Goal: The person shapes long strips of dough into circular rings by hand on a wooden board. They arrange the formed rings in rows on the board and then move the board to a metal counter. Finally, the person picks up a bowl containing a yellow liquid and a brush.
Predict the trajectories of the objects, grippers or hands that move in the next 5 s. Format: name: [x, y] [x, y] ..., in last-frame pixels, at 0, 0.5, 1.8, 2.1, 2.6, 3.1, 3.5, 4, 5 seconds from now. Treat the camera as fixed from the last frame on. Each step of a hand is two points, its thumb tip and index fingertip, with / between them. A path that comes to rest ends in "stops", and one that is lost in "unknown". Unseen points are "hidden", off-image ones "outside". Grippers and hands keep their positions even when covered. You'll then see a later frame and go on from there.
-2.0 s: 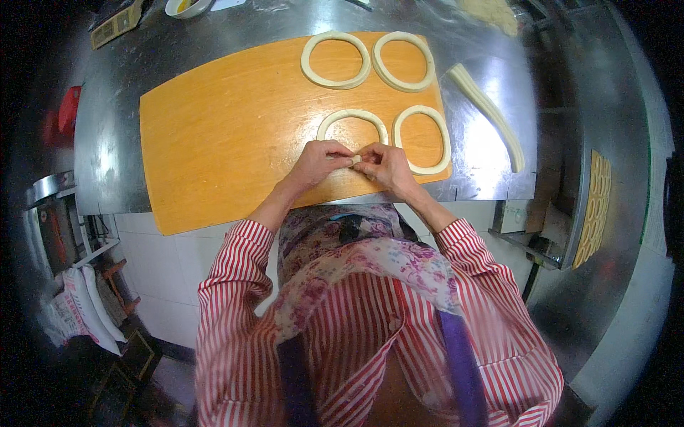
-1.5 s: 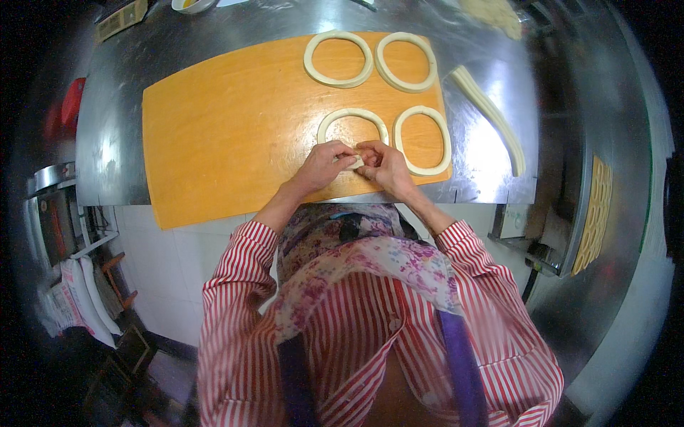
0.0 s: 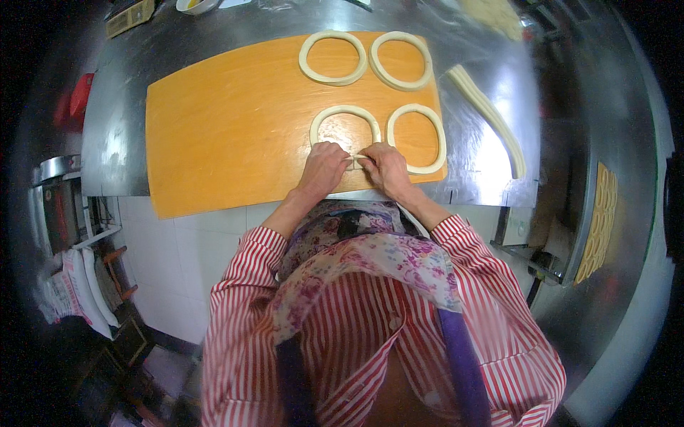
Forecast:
left hand: [348, 162]/[346, 159] [352, 164]/[349, 161] [348, 173]/[346, 163] [349, 170]/[346, 162] [352, 170]/[349, 164] [338, 169]/[347, 150] [342, 170]/[355, 142] [357, 165]/[357, 144] [329, 125]/[324, 115]
right hand: [362, 161]/[363, 158] [361, 165]/[359, 160] [364, 177]/[360, 163] [361, 165]/[361, 159] [361, 167]/[357, 161] [355, 173]/[356, 163] [363, 186]/[356, 170] [382, 189]/[375, 167] [370, 122]/[380, 113]

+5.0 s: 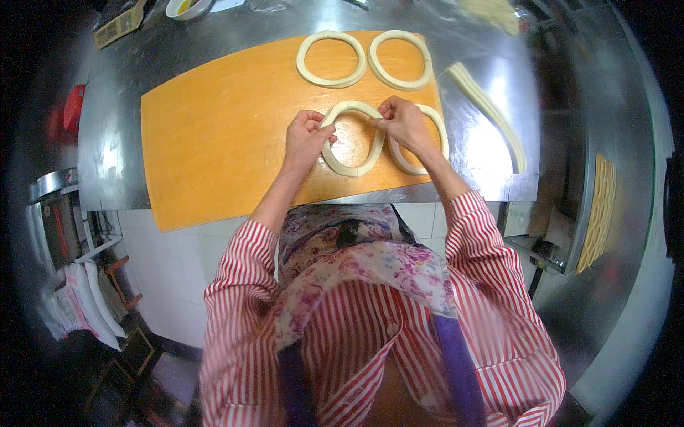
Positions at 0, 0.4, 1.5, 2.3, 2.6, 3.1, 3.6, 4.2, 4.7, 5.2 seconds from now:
dough ring: [352, 138] [344, 152] [359, 152] stops
long strip of dough: [488, 115] [488, 115] [488, 115] [488, 115] [488, 115] [488, 115] [488, 115] [484, 125] [489, 135] [322, 83]
left hand: [331, 130]/[325, 120] [313, 166]/[317, 155] [355, 129]/[360, 117] [336, 162]/[333, 133] [349, 198]/[353, 182] [344, 159]/[349, 149] [439, 112]/[453, 94] [457, 128]/[465, 112] [464, 116]/[462, 110] [262, 77]/[259, 70]
right hand: [373, 125]/[383, 116] [397, 163]/[395, 152] [387, 187]/[380, 176] [384, 142]/[387, 126] [387, 150]/[390, 124] [372, 137]/[380, 116] [496, 147]/[509, 137] [481, 165]/[494, 152] [510, 178]/[512, 171] [397, 92]/[396, 81]

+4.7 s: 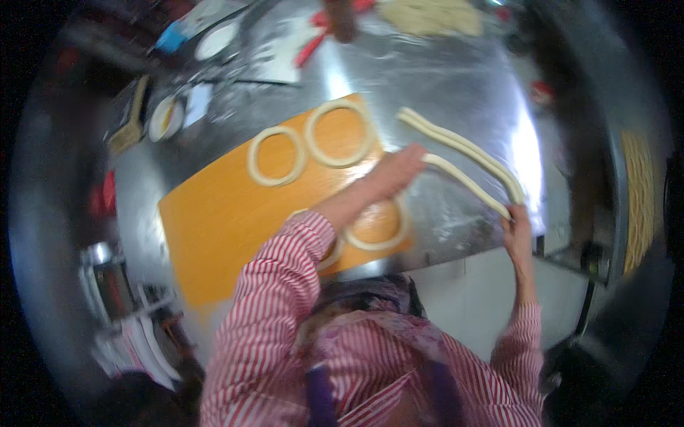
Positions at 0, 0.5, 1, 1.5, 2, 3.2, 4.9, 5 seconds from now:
long strip of dough: [462, 177] [265, 185] [236, 156] [227, 156] stops
left hand: [420, 168]/[419, 161] [219, 192]/[217, 185] [219, 191]/[213, 185] [239, 180]/[235, 167] [269, 187]/[275, 173] [306, 195]/[309, 172] [240, 216]/[240, 204] [240, 217]/[240, 204]
right hand: [503, 218]/[506, 208] [323, 179]/[320, 167] [254, 184]/[257, 176] [299, 186]/[294, 173] [297, 185]/[296, 175] [311, 159]/[326, 159] [247, 176]/[245, 168] [245, 170]/[246, 162]

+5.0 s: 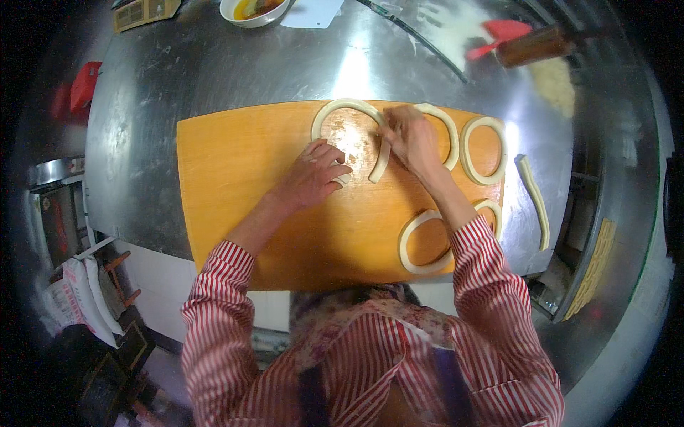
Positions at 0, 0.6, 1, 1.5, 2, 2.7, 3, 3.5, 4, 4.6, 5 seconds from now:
left hand: [337, 186]/[348, 171] [340, 184]/[348, 171] [349, 165]/[350, 157] [346, 157]/[350, 154] [362, 174]/[358, 163] [350, 171]/[351, 162] [353, 166]/[350, 160] [356, 165]/[354, 159] [347, 169]/[353, 154] [353, 175]/[353, 166] [354, 166]/[352, 160]
right hand: [382, 135]/[383, 125] [383, 173]/[374, 161] [358, 175]/[363, 161] [353, 173]/[358, 163] [377, 173]/[371, 158] [371, 172]/[371, 164] [369, 164]/[371, 160] [366, 168]/[366, 161] [363, 172]/[364, 162] [373, 181]/[370, 168] [370, 166]/[371, 160]

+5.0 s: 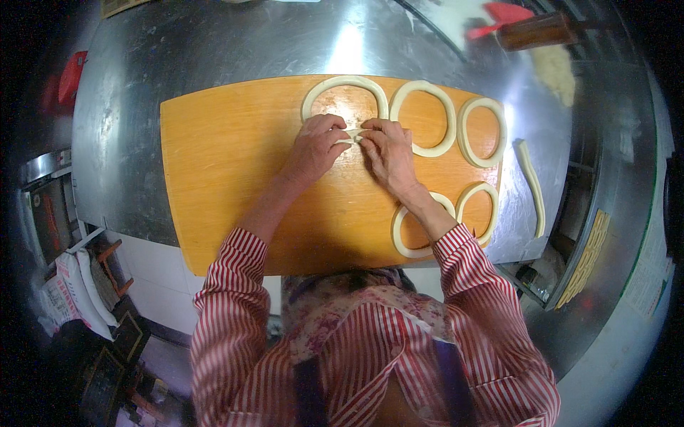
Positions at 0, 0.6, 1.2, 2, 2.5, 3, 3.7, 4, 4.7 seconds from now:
left hand: [345, 145]/[343, 138] [348, 144]/[347, 138] [332, 146]/[346, 131] [354, 140]/[362, 125] [353, 179]/[362, 158] [322, 100]/[312, 85] [344, 95]/[343, 80] [341, 88]/[342, 72] [312, 112]/[309, 86]
right hand: [362, 144]/[363, 138] [360, 144]/[358, 138] [355, 153]/[357, 142] [374, 162]/[372, 149] [389, 104]/[398, 91] [376, 96]/[389, 86] [366, 104]/[373, 92] [372, 105]/[375, 87] [367, 159]/[364, 142]

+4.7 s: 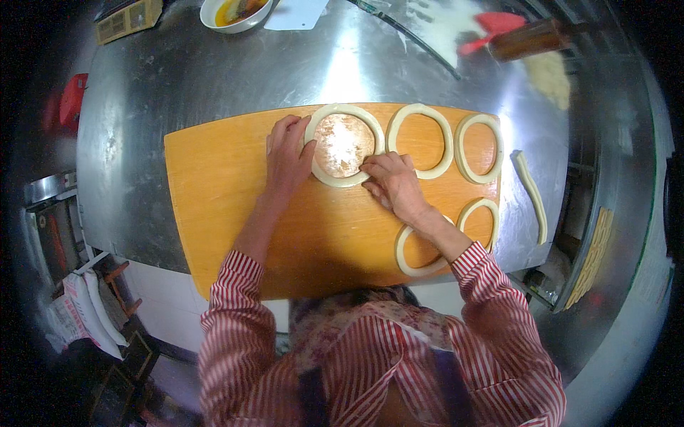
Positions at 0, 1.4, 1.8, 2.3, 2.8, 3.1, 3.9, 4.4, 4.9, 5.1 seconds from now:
long strip of dough: [534, 195] [534, 195] [534, 195] [528, 205] [526, 216] [495, 233] [337, 222] [343, 228] [346, 227] [350, 223]
left hand: [311, 142]/[307, 117] [354, 190]/[357, 163] [505, 200]/[520, 179] [502, 201]/[511, 184] [511, 202]/[509, 193] [451, 216]/[454, 202] [312, 252]/[297, 237] [319, 280]/[326, 272] [337, 278]/[343, 269] [343, 281]/[349, 271]
right hand: [367, 186]/[363, 169] [465, 202]/[476, 182] [520, 219]/[533, 210] [512, 231]/[524, 221] [527, 241]/[531, 236] [509, 250]/[513, 243] [375, 227]/[380, 219] [383, 273]/[371, 266] [374, 235]/[376, 225] [376, 218]/[375, 207]

